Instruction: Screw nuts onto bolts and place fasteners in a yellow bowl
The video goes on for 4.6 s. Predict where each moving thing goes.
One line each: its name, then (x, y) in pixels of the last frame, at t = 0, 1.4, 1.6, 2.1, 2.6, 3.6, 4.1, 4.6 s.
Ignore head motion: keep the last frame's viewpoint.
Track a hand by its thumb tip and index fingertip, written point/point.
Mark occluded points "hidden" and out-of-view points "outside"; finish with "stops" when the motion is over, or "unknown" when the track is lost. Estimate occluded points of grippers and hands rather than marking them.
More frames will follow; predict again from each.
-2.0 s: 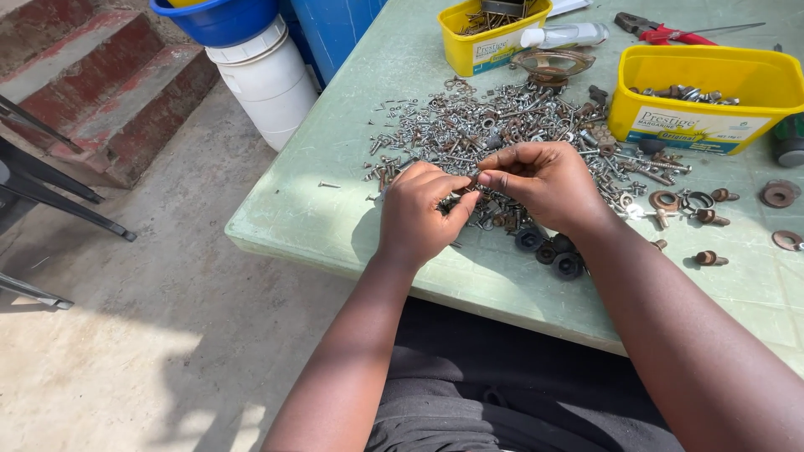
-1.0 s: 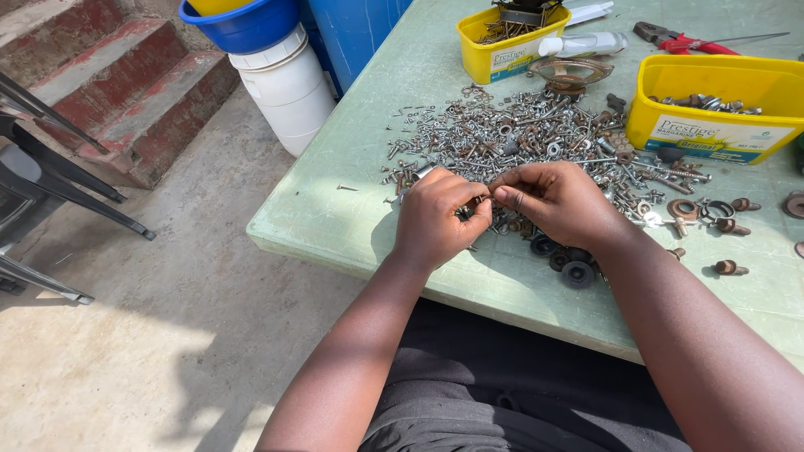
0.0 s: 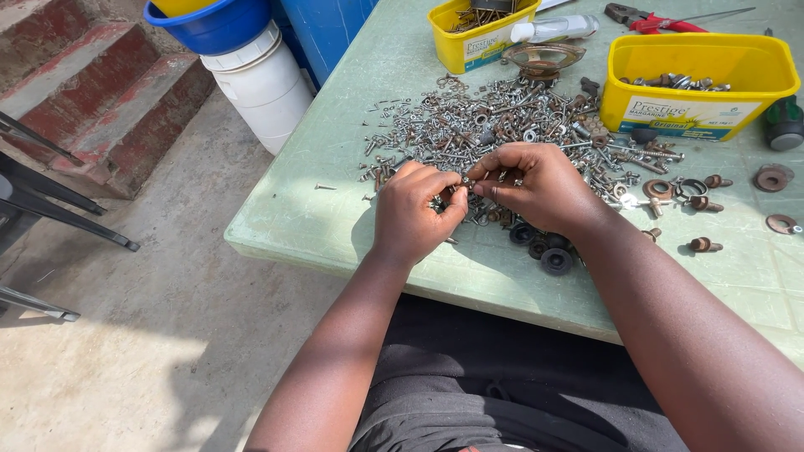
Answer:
right hand: (473, 187)/(471, 174) (473, 179)/(465, 179) (472, 177)/(465, 176) (472, 186)/(469, 173) (474, 170)/(481, 188) (476, 187)/(479, 178) (484, 164)/(485, 184) (473, 182)/(482, 189)

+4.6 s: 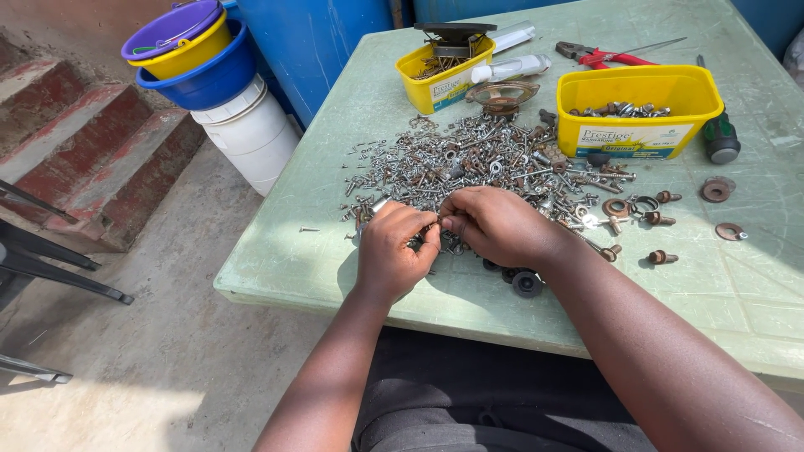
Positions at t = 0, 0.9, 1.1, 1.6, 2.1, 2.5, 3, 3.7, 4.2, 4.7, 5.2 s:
right hand: (442, 216)/(451, 222) (444, 208)/(455, 235) (442, 211)/(453, 232) (446, 234)/(449, 226) (443, 217)/(448, 224) (447, 220)/(449, 223) (446, 231)/(442, 226) (437, 213)/(454, 229) (445, 213)/(445, 213) (448, 224)/(448, 213) (453, 220)/(449, 214)

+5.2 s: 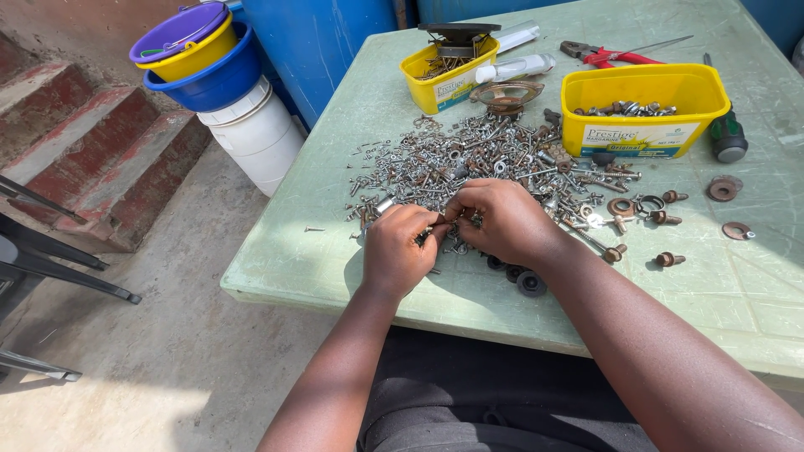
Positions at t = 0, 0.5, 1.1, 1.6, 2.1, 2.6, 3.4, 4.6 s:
right hand: (459, 219)/(454, 214) (448, 220)/(445, 211) (455, 220)/(448, 212) (452, 222)/(447, 214) (450, 221)/(449, 214) (439, 221)/(445, 208) (446, 211)/(468, 228) (443, 220)/(457, 228)

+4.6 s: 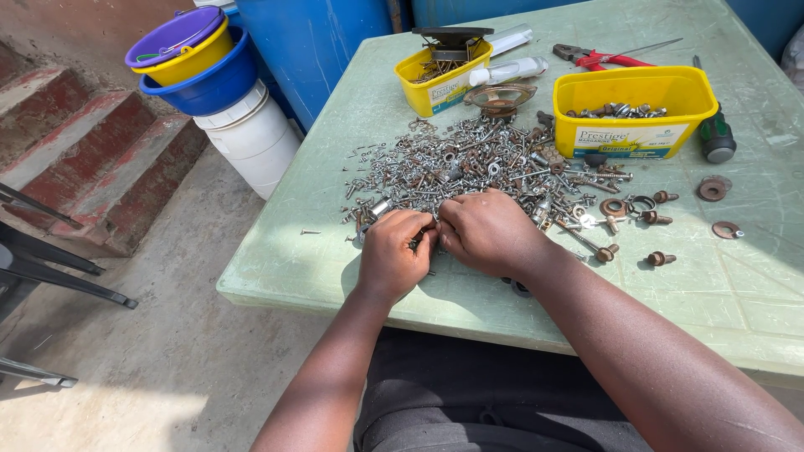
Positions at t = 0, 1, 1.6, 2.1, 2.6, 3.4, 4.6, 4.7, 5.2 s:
right hand: (438, 222)/(453, 229) (439, 217)/(450, 224) (439, 220)/(452, 216) (448, 229)/(447, 221) (444, 224)/(452, 224) (447, 217)/(448, 213) (443, 227)/(460, 233) stops

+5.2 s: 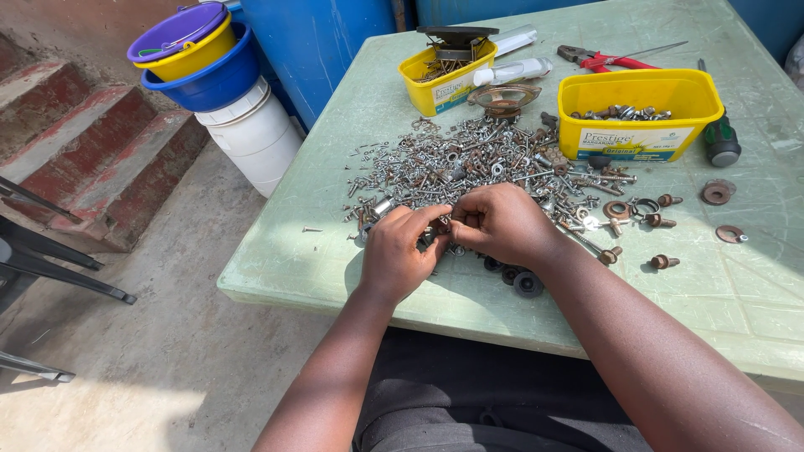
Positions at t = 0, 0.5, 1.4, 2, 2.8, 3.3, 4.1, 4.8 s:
handful of small metal fasteners: (427, 236) (427, 234) (417, 235) (415, 234) (406, 226) (406, 227) (401, 224) (373, 217)
left hand: (440, 237)/(448, 211) (439, 239)/(449, 197) (442, 225)/(445, 213) (442, 225)/(443, 214) (428, 215)/(422, 211) (425, 215)/(423, 212) (422, 211)/(420, 207) (391, 197)/(391, 191)
right hand: (449, 223)/(462, 229) (447, 230)/(460, 234) (454, 217)/(463, 226) (450, 215)/(463, 224) (459, 209)/(460, 203) (471, 200)/(469, 187) (508, 149)/(511, 149) (522, 130)/(521, 153)

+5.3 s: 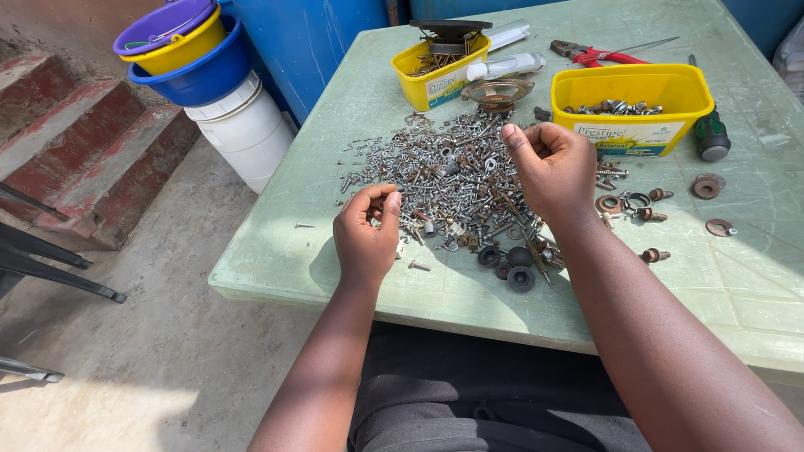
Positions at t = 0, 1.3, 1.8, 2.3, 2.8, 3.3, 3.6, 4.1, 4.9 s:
left hand: (394, 194)/(394, 188) (396, 195)/(398, 191) (318, 195)/(331, 186) (331, 191)/(341, 184) (334, 191)/(328, 177) (337, 191)/(335, 180) (342, 193)/(343, 183) (343, 190)/(343, 179) (317, 203)/(306, 186)
right hand: (513, 129)/(512, 148) (469, 179)/(471, 166) (467, 180)/(467, 176) (466, 191)/(463, 175) (462, 187)/(463, 176) (470, 182)/(472, 179) (471, 180)/(473, 177) (479, 185)/(476, 173) (478, 187)/(468, 177)

